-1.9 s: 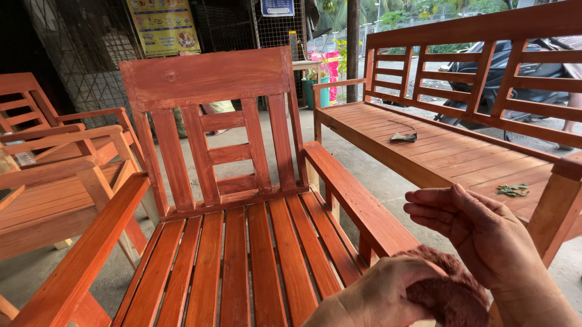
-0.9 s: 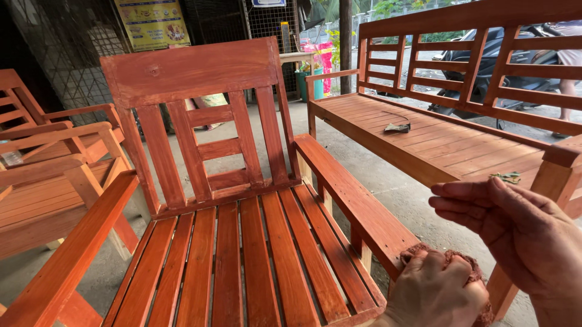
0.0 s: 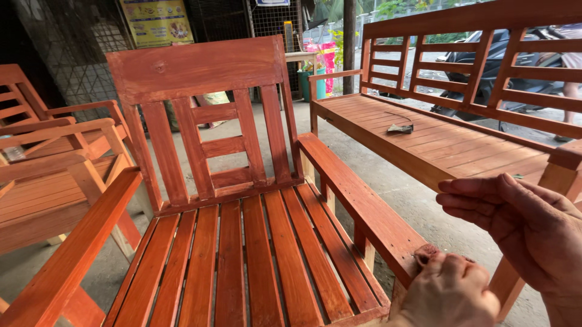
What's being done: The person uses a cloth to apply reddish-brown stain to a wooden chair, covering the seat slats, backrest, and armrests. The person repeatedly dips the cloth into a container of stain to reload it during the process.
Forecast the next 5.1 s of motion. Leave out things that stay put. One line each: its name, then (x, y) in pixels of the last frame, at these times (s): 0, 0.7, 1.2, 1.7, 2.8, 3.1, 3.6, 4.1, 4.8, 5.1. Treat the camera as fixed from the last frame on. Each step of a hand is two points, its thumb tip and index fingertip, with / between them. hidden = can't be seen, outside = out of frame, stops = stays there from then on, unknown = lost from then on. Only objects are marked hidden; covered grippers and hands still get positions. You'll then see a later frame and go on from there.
stain-soaked reddish-brown cloth: (436, 261) (394, 284) (393, 297) (418, 311) (453, 269) (436, 282) (438, 259) (446, 262) (443, 270) (446, 274)
left hand: (486, 309)/(465, 296) (397, 319)/(389, 310) (415, 292)/(406, 270) (423, 285)/(417, 271) (483, 291)/(473, 284) outside/(442, 310) (482, 317)/(473, 310) (476, 299)/(463, 294) (477, 303)/(462, 296) (457, 319)/(453, 312)
right hand: (511, 172)/(460, 180) (487, 182)/(444, 191) (469, 182)/(428, 193) (461, 186)/(422, 196) (481, 184)/(443, 191) (504, 192)/(462, 197) (534, 246)/(483, 240) (524, 226)/(483, 220) (516, 224)/(475, 222) (536, 222)/(491, 219)

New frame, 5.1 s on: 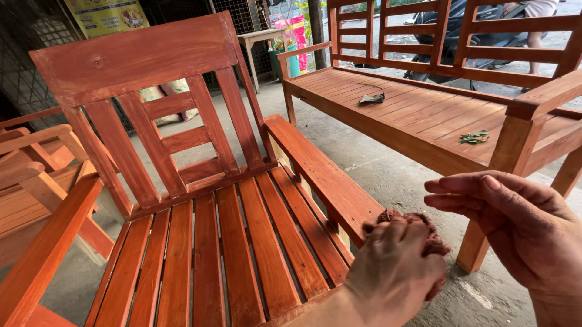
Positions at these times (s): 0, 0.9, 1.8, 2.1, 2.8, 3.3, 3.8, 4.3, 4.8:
stain-soaked reddish-brown cloth: (416, 238) (407, 230) (476, 306) (521, 301) outside outside outside outside outside
left hand: (428, 279)/(425, 273) (450, 255)/(441, 247) outside (532, 309)/(507, 266) outside/(553, 324) outside outside outside outside
right hand: (493, 176)/(453, 179) (473, 170)/(439, 174) (499, 191)/(462, 192) (519, 283)/(491, 250) outside/(562, 326) outside outside outside outside

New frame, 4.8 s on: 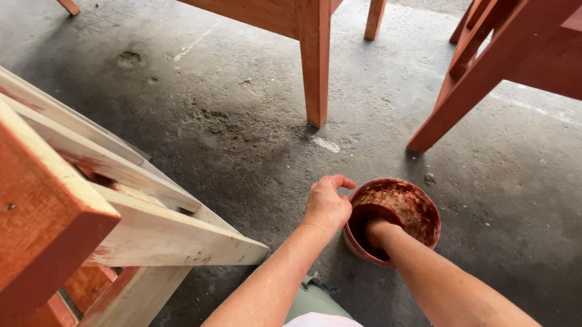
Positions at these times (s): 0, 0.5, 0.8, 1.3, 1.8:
stain-soaked reddish-brown cloth: (366, 231) (381, 235) (381, 189) (392, 173) (398, 192)
left hand: (341, 197)/(350, 187) (346, 202)/(355, 185) (368, 209)/(363, 168) (386, 182)/(379, 161) (400, 192)/(399, 174)
right hand: (362, 232)/(362, 238) (373, 246)/(367, 237) (385, 179)/(376, 175) (419, 158)/(405, 161) (398, 165)/(380, 174)

